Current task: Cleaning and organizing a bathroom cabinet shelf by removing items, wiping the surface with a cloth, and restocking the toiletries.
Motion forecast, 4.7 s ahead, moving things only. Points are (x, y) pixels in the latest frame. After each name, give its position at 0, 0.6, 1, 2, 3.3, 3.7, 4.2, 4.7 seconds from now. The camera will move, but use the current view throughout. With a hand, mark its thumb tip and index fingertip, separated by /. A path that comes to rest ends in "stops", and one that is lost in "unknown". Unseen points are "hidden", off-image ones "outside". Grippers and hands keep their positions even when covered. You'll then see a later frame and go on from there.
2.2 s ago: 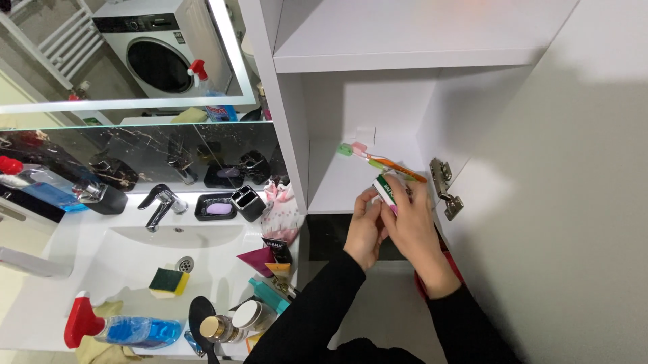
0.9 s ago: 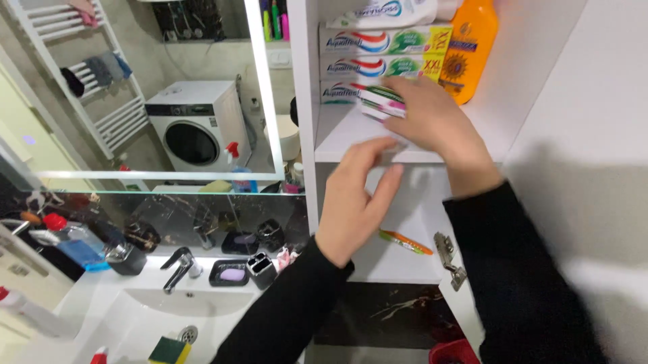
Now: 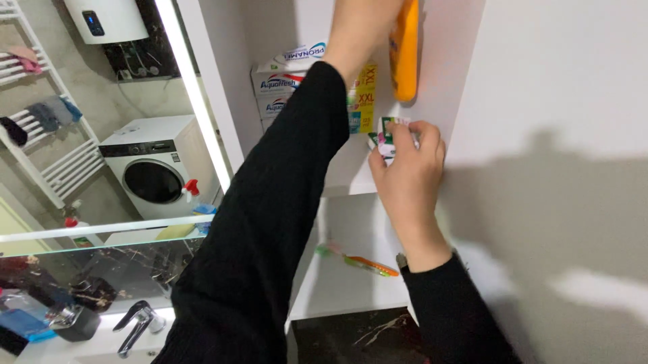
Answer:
stack of wrapped soap bars: (389, 140) (386, 113) (392, 119) (400, 122) stops
orange sunblock bottle: (405, 45) (325, 99) (341, 93) (387, 95) (407, 145) stops
pair of capped toothbrushes: (357, 261) (357, 261) (357, 261) (357, 261) (357, 261) (347, 260) (346, 257) (360, 186)
left hand: outside (324, 45)/(314, 40) (340, 101)/(306, 60) (380, 115)/(376, 98) (399, 174)/(397, 155) outside outside outside
right hand: (383, 151)/(391, 127) (399, 125)/(392, 118) (395, 140)/(407, 129) (368, 206)/(380, 177) (405, 264)/(399, 246) (358, 266)/(371, 264) (360, 272)/(361, 267) (380, 207)/(372, 176)

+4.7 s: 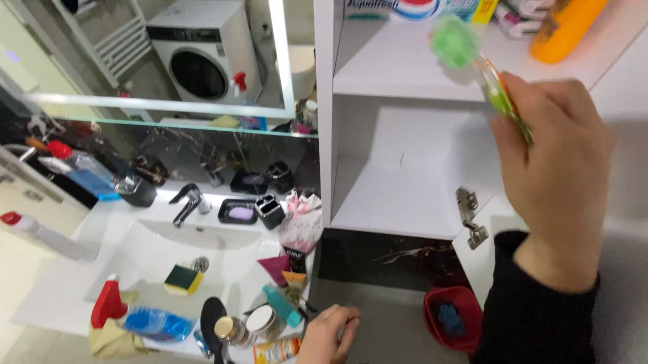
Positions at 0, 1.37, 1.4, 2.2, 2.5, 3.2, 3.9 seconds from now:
pair of capped toothbrushes: (490, 83) (418, 22) (418, 22) hidden hidden hidden hidden
white shampoo bottle with beige cap: (263, 322) (263, 322) (263, 322) (263, 322) (263, 322) (272, 305) (329, 285)
left hand: (356, 321)/(358, 318) (344, 320)/(349, 318) (343, 320)/(348, 318) outside/(322, 361) outside outside (332, 343)/(318, 304)
right hand: (501, 119)/(506, 73) (416, 176)/(401, 168) (399, 197)/(387, 190) (325, 291)/(321, 288) (294, 321)/(287, 300) (277, 319)/(277, 288) (334, 289)/(339, 262)

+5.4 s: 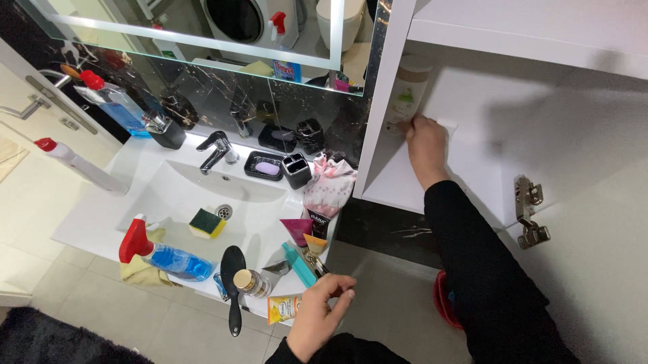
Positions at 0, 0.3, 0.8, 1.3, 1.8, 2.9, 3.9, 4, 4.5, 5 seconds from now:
black Isana tube: (318, 222) (318, 222) (318, 222) (318, 222) (321, 216) (440, 98) (429, 101) stops
pink tube: (298, 231) (298, 231) (298, 231) (298, 231) (298, 227) (306, 227) (472, 145) (478, 130) (491, 112) (520, 116)
left hand: (351, 292)/(355, 285) (355, 300)/(358, 295) (320, 310)/(322, 304) (257, 296)/(227, 275) (290, 241)/(284, 223) (284, 221)/(295, 218) (438, 194)/(428, 149) (433, 224)/(430, 184) (373, 277)/(372, 257) (364, 277)/(365, 260)
right hand: (412, 129)/(414, 134) (421, 147)/(420, 153) (326, 232)/(332, 230) (282, 248)/(284, 240) (317, 219)/(318, 207) (428, 113)/(446, 104) (456, 167)/(472, 145) (469, 149)/(486, 133) (431, 157)/(436, 136) (460, 151)/(485, 127)

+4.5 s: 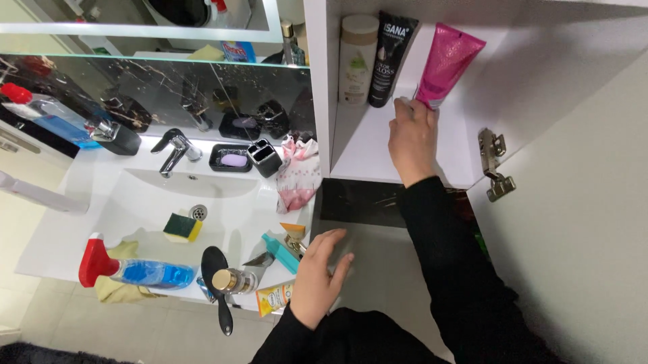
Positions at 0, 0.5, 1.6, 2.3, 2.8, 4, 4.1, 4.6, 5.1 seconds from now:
pink tube: (447, 65) (477, 65) (464, 63) (474, 61) (469, 65) (473, 58) stops
small orange tube with white cap: (293, 234) (293, 234) (293, 234) (293, 234) (293, 234) (335, 227) (365, 205) (443, 109) (466, 96)
clear bottle with gold cap: (234, 281) (234, 281) (234, 281) (234, 281) (234, 281) (234, 281) (234, 281) (228, 277) (355, 179)
left hand: (349, 253)/(346, 233) (341, 255)/(340, 238) (335, 154)/(316, 126) (330, 208)/(320, 187) (306, 279)/(304, 265) (273, 270)/(275, 259) (260, 262)/(259, 247) (231, 282)/(222, 264) (356, 183)/(361, 150)
right hand: (395, 122)/(397, 99) (424, 112)/(444, 82) (447, 103)/(453, 99) (443, 98)/(449, 108) (437, 109)/(442, 117) (335, 222)/(333, 214) (369, 200)/(372, 191) (453, 99)/(459, 97) (486, 91)/(494, 66)

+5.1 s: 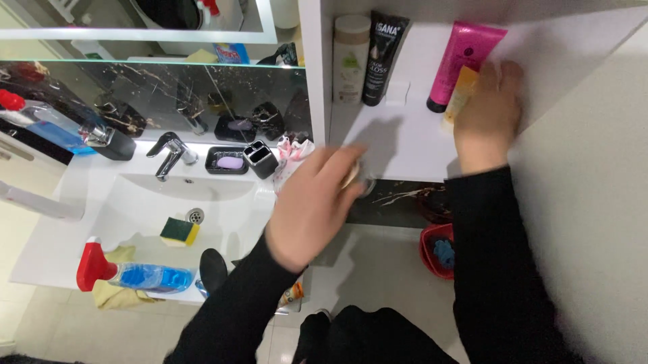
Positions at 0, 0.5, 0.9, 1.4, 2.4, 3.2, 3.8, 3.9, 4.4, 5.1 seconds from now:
clear bottle with gold cap: (356, 179) (427, 79) (427, 76) stops
yellow tube with orange cap: (292, 294) (292, 294) (292, 294) (292, 294) (292, 294) (261, 300) (344, 239) (376, 206) (502, 117) outside
black floral-patterned tube: (249, 269) (249, 269) (249, 269) (249, 269) (249, 269) (233, 276) (246, 268) (267, 261) (362, 201) (368, 190)
left hand: (358, 184)/(362, 151) (445, 61)/(443, 34) (424, 115)/(408, 93) (417, 112)/(410, 94) (285, 305)/(282, 293) (244, 299)/(225, 283) (262, 290)/(245, 271) (281, 283)/(267, 256) (361, 224)/(353, 186) (371, 215)/(365, 176)
right hand: (480, 91)/(488, 66) (422, 184)/(426, 171) (413, 185)/(419, 173) (415, 185)/(421, 176) (320, 231)/(320, 230) (282, 298)/(271, 288) (350, 263)/(349, 229) (376, 230)/(382, 198) (496, 143)/(522, 101) outside

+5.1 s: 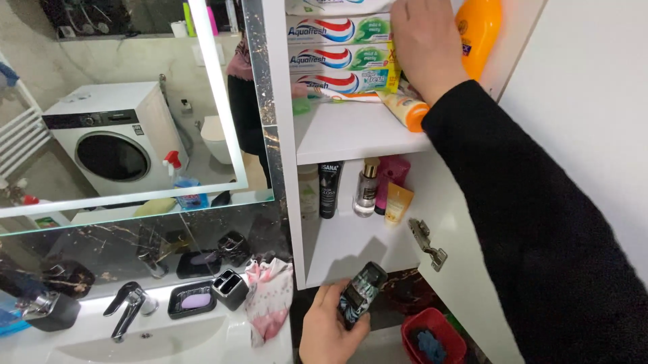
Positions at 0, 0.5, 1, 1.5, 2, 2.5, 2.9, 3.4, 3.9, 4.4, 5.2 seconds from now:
yellow tube with orange cap: (405, 109) (400, 106) (425, 37) hidden hidden hidden (430, 66) hidden hidden hidden hidden
black floral-patterned tube: (360, 293) (359, 281) (357, 277) (353, 281) (353, 283) (354, 287) (359, 262) (358, 256) (350, 197) stops
left hand: (363, 318)/(348, 283) (363, 304)/(347, 270) (362, 298)/(345, 267) (358, 304)/(341, 270) (359, 307)/(342, 273) (359, 312)/(341, 277) (362, 282)/(347, 254) (338, 264)/(337, 262) (346, 214)/(336, 205) (340, 215)/(334, 212) (341, 219)/(333, 210)
right hand: (411, 19)/(405, 21) (401, 114)/(413, 96) (445, 26)/(447, 19) (412, 45)/(414, 56) (414, 63)/(419, 66) (417, 73)/(416, 71) (380, 253)/(378, 233) (364, 258)/(375, 239) (349, 220)/(356, 211) stops

